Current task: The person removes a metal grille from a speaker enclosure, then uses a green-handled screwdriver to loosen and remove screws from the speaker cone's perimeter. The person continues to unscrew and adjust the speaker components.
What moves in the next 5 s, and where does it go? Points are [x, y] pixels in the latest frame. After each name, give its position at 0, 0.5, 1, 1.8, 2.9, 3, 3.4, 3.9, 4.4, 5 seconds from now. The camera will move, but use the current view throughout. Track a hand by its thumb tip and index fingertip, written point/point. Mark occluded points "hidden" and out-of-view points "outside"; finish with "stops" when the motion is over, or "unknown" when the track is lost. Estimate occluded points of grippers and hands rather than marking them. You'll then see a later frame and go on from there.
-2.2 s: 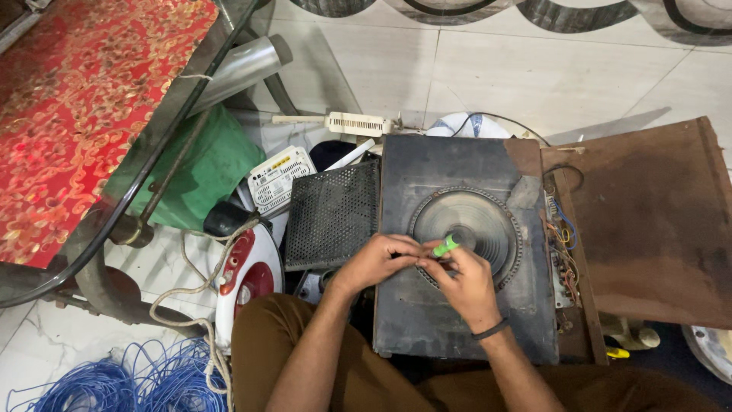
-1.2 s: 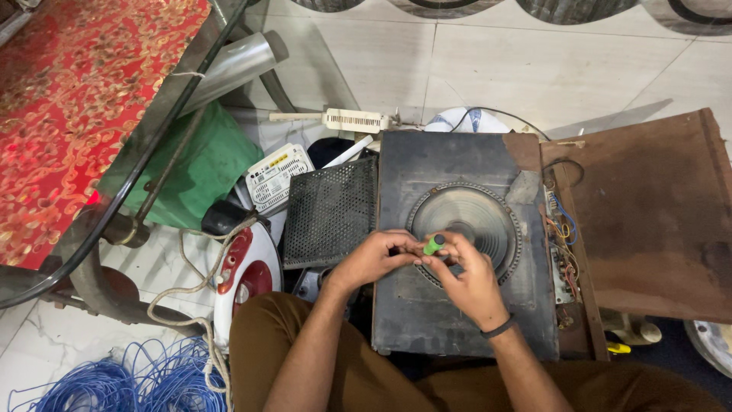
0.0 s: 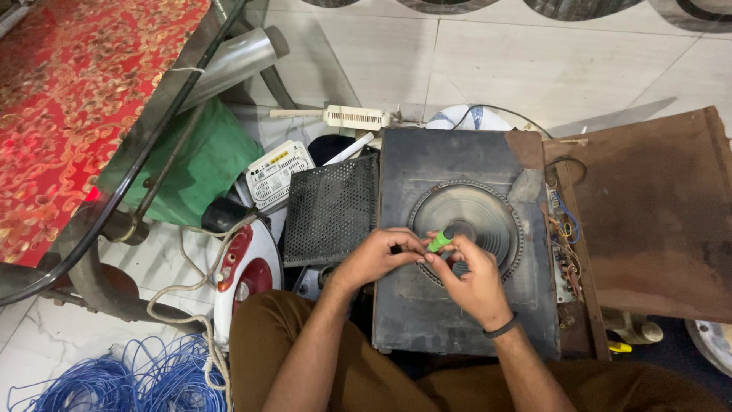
green-handled screwdriver: [436, 245] [440, 243] [439, 243] [441, 242] [444, 243] [445, 242] [446, 241] [473, 227] [473, 228] [482, 223]
left hand: [423, 259]/[426, 255] [426, 260]/[426, 255] [424, 260]/[428, 254] [426, 258]/[427, 253] [426, 263]/[426, 252] [427, 263]/[426, 253] [427, 263]/[426, 252] [414, 268]/[417, 257] [413, 270]/[420, 258] [408, 272]/[412, 255]
right hand: [428, 256]/[431, 244] [429, 256]/[434, 242] [431, 255]/[434, 242] [429, 256]/[435, 240] [435, 256]/[432, 230] [435, 255]/[432, 232] [436, 255]/[435, 228] [463, 238]/[469, 233] [462, 237]/[466, 229] [472, 233]/[478, 210]

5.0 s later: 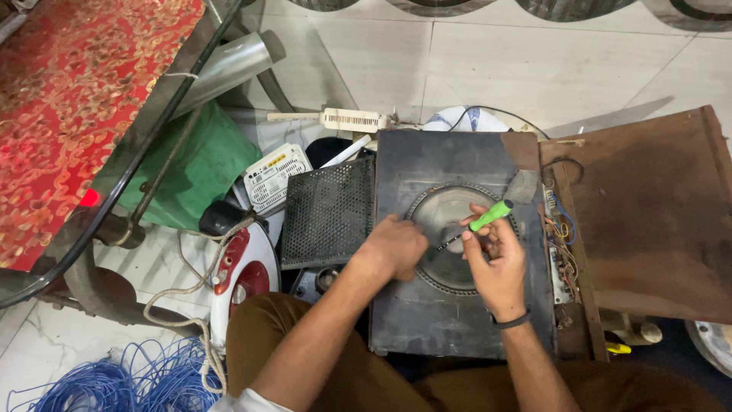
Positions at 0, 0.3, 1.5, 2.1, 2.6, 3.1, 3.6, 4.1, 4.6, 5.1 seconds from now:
left hand: [404, 274]/[409, 258] [408, 275]/[427, 246] [410, 267]/[409, 254] [413, 265]/[408, 251] [403, 261]/[414, 247] [404, 259]/[413, 256] [413, 265]/[409, 252] [415, 265]/[407, 251] [408, 263]/[409, 256] [412, 266]/[413, 254]

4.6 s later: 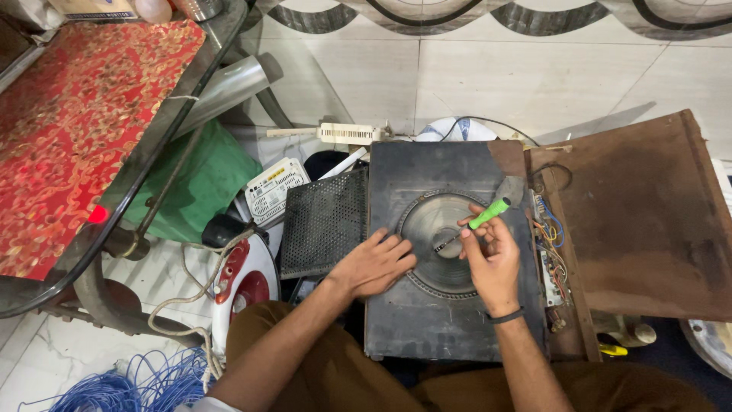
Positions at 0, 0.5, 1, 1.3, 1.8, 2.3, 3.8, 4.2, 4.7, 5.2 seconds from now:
green-handled screwdriver: [474, 223] [471, 223] [469, 226] [468, 226] [468, 225] [469, 224] [467, 226] [467, 226] [492, 223] [489, 224]
left hand: [404, 270]/[405, 263] [408, 272]/[409, 260] [397, 272]/[406, 265] [401, 270]/[405, 261] [406, 272]/[406, 260] [404, 271]/[405, 262] [401, 285]/[412, 270] [407, 282]/[403, 268] [432, 268]/[437, 250] [417, 257]/[423, 247]
right hand: [464, 232]/[470, 209] [461, 232]/[467, 207] [459, 233]/[465, 209] [459, 233]/[465, 209] [457, 233]/[463, 208] [458, 232]/[464, 208] [457, 234]/[463, 211] [457, 234]/[463, 210] [484, 228]/[496, 206] [480, 229]/[492, 209]

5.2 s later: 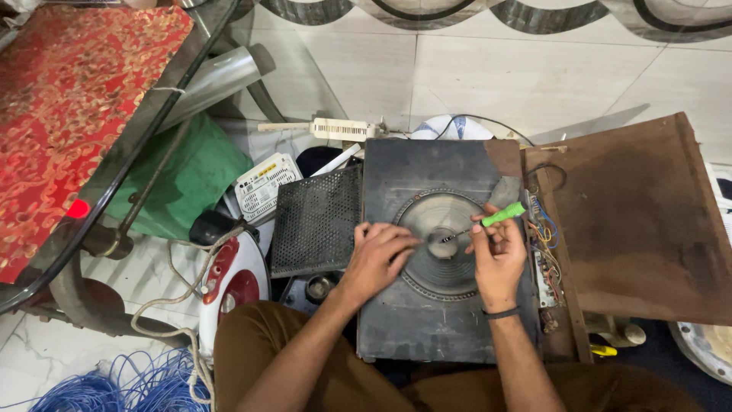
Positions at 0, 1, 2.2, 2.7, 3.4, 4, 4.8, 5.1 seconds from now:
green-handled screwdriver: [485, 222] [467, 231] [445, 172] stops
left hand: [411, 254]/[417, 243] [389, 236]/[401, 224] [423, 196]/[426, 191] stops
right hand: [476, 227]/[488, 206] [459, 236]/[467, 222] [434, 181]/[443, 171] [430, 180]/[444, 176] [425, 174]/[447, 175] [424, 185]/[430, 177] stops

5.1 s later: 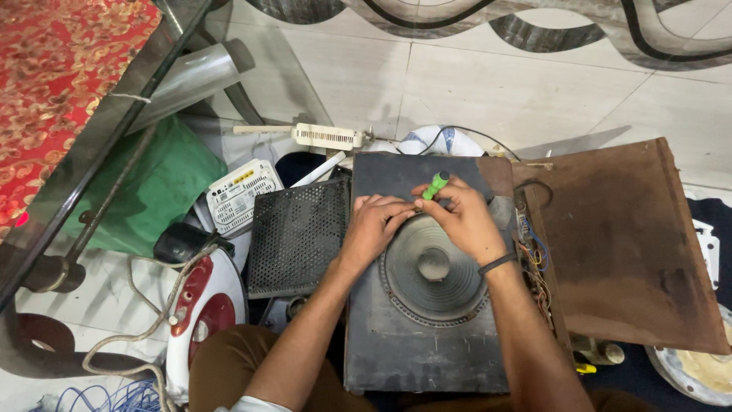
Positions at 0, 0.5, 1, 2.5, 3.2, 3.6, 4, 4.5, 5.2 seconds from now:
right hand: [419, 202]/[417, 195] [416, 188]/[435, 173] [424, 195]/[420, 176] [425, 188]/[439, 172] [423, 187]/[445, 175] [427, 196]/[424, 166] [420, 193]/[427, 173] [415, 202]/[419, 175] [430, 191]/[433, 172]

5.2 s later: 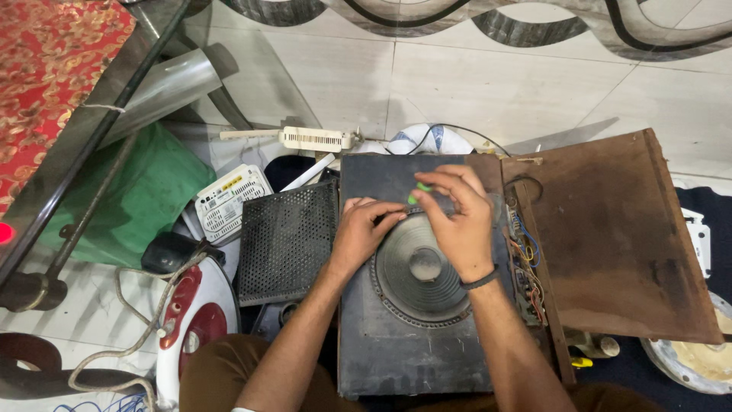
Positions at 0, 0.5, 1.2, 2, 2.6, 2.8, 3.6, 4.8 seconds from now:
right hand: [418, 191]/[421, 173] [418, 192]/[422, 173] [416, 199]/[422, 172] [426, 191]/[423, 170] [418, 196]/[436, 186] [430, 194]/[443, 180] [414, 197]/[422, 178] [425, 201]/[423, 181]

